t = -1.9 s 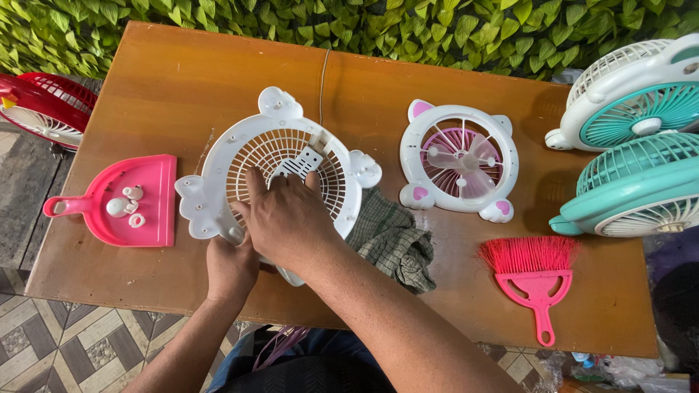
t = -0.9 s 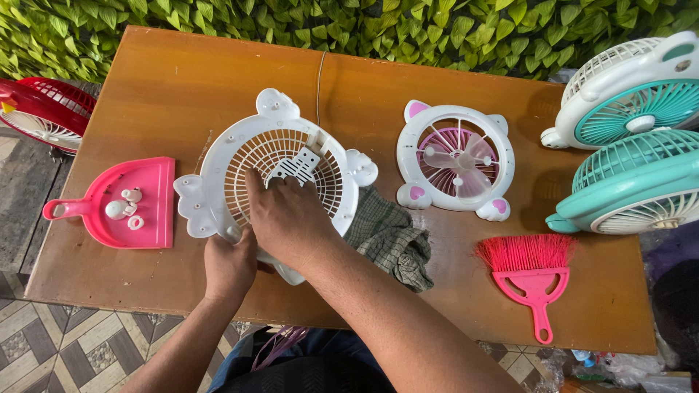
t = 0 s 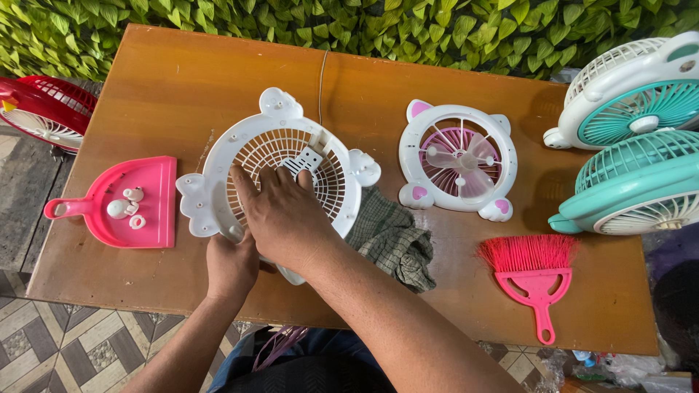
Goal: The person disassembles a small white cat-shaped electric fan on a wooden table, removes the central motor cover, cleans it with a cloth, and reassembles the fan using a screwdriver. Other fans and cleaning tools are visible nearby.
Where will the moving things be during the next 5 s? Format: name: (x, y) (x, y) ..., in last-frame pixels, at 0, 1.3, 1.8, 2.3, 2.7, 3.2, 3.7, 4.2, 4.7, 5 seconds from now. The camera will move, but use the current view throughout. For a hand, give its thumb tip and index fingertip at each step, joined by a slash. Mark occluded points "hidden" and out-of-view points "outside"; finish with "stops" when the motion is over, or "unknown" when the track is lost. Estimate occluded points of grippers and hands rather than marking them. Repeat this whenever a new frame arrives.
white cat-shaped rear fan housing: (282, 183) (280, 185) (281, 185) (276, 184) (278, 182) (274, 176) (274, 176) (274, 176) (278, 168) (281, 172)
white slotted motor cover: (296, 168) (296, 168) (296, 168) (296, 168) (296, 168) (296, 168) (296, 166) (294, 165) (296, 155) (286, 149)
yellow-handled screwdriver: hidden hidden hidden hidden (438, 269) (403, 249) (435, 247) (384, 187) (385, 193) (385, 193)
green checked cloth: (391, 242) (391, 242) (391, 242) (391, 242) (391, 242) (391, 242) (429, 221) (446, 209) stops
left hand: (256, 224)/(260, 225) (257, 220)/(263, 228) (256, 220)/(262, 220) (246, 223)/(250, 217) (232, 215)/(244, 230) (234, 218)/(224, 214) (286, 208)/(259, 173) (306, 193)/(268, 150) (306, 182)/(264, 139) (294, 179)/(254, 134)
right hand: (252, 214)/(238, 160) (249, 218)/(240, 163) (251, 217)/(239, 161) (290, 213)/(291, 188) (435, 270)/(441, 262) (400, 259)/(411, 255) (434, 253)/(446, 251) (385, 190)/(396, 191) (344, 186)/(360, 181) (341, 190)/(330, 189)

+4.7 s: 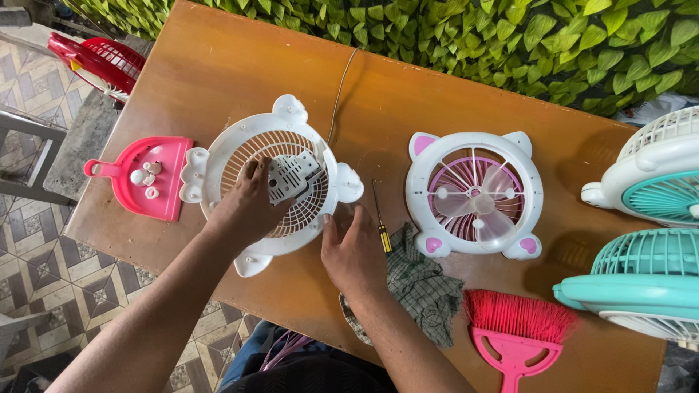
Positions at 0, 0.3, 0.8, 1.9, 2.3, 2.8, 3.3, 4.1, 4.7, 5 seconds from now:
white cat-shaped rear fan housing: (272, 183) (276, 187) (265, 174) stops
white slotted motor cover: (286, 178) (264, 182) (221, 229) (314, 270) (312, 266) (313, 266) (313, 264) (309, 274) stops
left hand: (297, 203)/(260, 153) (275, 209)/(242, 155) (238, 258)/(199, 204) (319, 293)/(300, 245) (323, 291)/(298, 245) (308, 270)/(319, 263) (304, 263)/(320, 273) (291, 258)/(317, 273) (295, 258)/(309, 284) (294, 259)/(307, 284)
right hand: (327, 221)/(352, 212) (327, 221)/(319, 216) (316, 205)/(312, 214) (346, 272)/(354, 258) (347, 271)/(353, 257) (330, 266)/(327, 259) (331, 276)/(332, 270) (360, 254)/(357, 257) (334, 244)/(354, 243) (334, 245)/(354, 240)

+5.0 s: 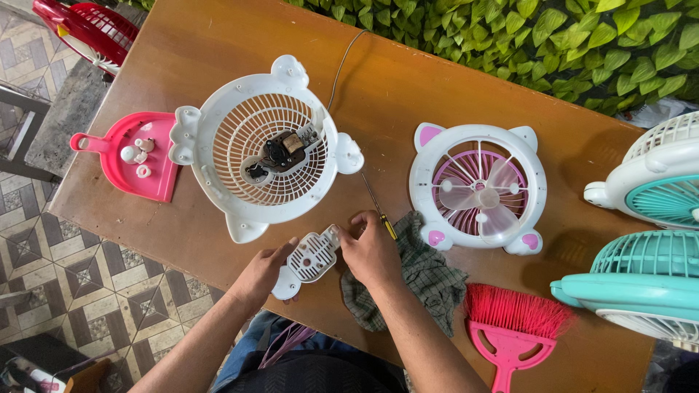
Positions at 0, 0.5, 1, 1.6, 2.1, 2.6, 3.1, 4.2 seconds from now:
yellow-handled screwdriver: (379, 210) (371, 209) (363, 226) (353, 221) (373, 215) (307, 290) (321, 270) (388, 229)
left hand: (292, 241)/(304, 267) (296, 241)/(305, 264) (296, 243)/(303, 258) (295, 242)/(303, 263) (293, 240)/(303, 264) (292, 240)/(305, 266) (289, 242)/(303, 260) (256, 247)/(264, 258)
right hand: (334, 228)/(354, 224) (375, 221)/(389, 221) (353, 231)/(352, 220) (342, 226)/(338, 219) (362, 221)/(354, 217) (298, 297)/(293, 285) (312, 277)/(308, 270) (337, 234)/(341, 233)

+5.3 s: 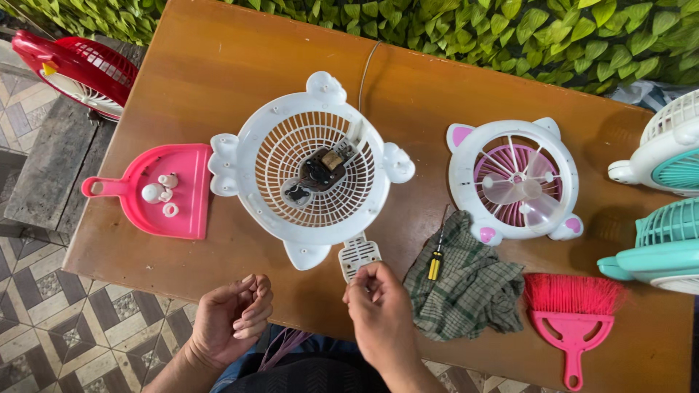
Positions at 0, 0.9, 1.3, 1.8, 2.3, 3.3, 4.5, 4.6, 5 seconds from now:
yellow-handled screwdriver: (439, 249) (439, 249) (439, 249) (439, 249) (439, 249) (474, 222) (386, 168) (369, 169) (330, 155)
left hand: (248, 278)/(257, 293) (206, 224)/(196, 243) (175, 151)/(170, 168) (181, 161)/(173, 158) (181, 169)/(172, 158) (284, 243)/(292, 249) (300, 239)/(306, 262) stops
right hand: (350, 279)/(351, 286) (196, 298)/(197, 292) (318, 325)/(321, 317) (315, 327)/(318, 319) (316, 329)/(319, 320) (507, 233)/(507, 230) (376, 166)/(380, 165) (363, 169)/(370, 164) (329, 151)/(333, 141)

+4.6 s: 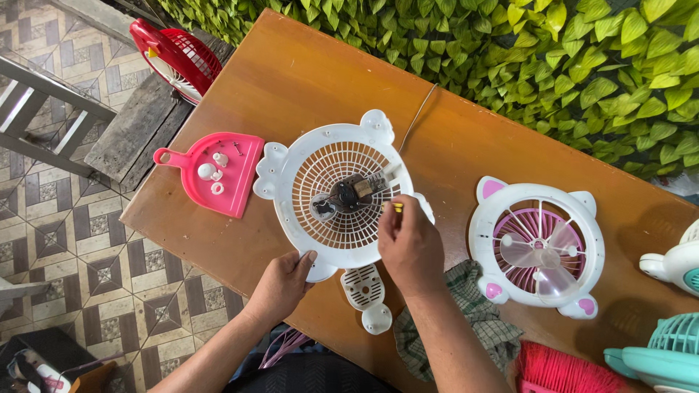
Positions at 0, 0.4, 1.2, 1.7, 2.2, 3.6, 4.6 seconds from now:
yellow-handled screwdriver: (395, 204) (361, 184) (389, 206) (377, 204) (371, 203) (444, 286) (384, 297)
left hand: (315, 254)/(316, 276) (314, 252)/(315, 273) (305, 257)/(309, 273) (302, 258)/(309, 272) (256, 241)/(272, 255) (215, 196)/(209, 197) (273, 256)/(285, 259)
right hand: (387, 208)/(395, 203) (359, 185)/(364, 176) (366, 200)/(364, 197) (356, 202)/(361, 194) (355, 203)/(360, 190) (429, 279)/(437, 271) (355, 310)/(393, 271)

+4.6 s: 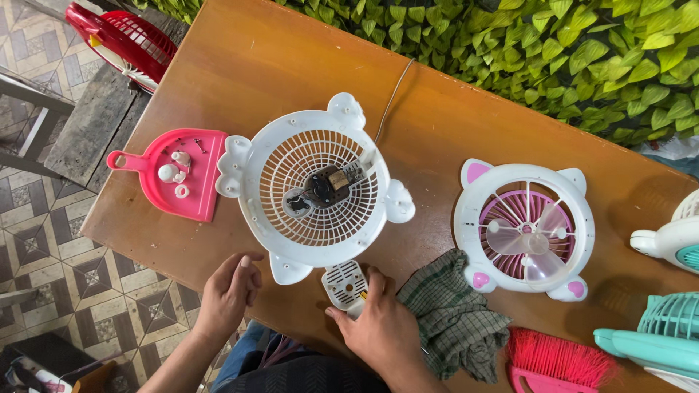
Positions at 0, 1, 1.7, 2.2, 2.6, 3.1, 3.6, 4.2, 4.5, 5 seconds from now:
white slotted motor cover: (345, 286) (389, 284) stops
yellow-handled screwdriver: (365, 296) (457, 266) (439, 291) (441, 280) (437, 226) (355, 193) (352, 190) (353, 188) (351, 188) hidden
left hand: (246, 261)/(262, 261) (276, 227)/(247, 194) (333, 213)/(313, 183) (335, 213)/(313, 186) (323, 216)/(305, 179) (316, 213)/(304, 184) (317, 211)/(302, 181) (318, 213)/(302, 181) (318, 212)/(302, 182) (303, 208)/(305, 190)
right hand: (335, 311)/(373, 267) (481, 243)/(465, 256) (460, 268)/(443, 283) (461, 260)/(444, 272) (458, 220)/(442, 225) (355, 189)/(359, 190) (350, 186)/(356, 188) (351, 184)/(358, 184) (348, 184)/(355, 185) (298, 184)/(320, 194)

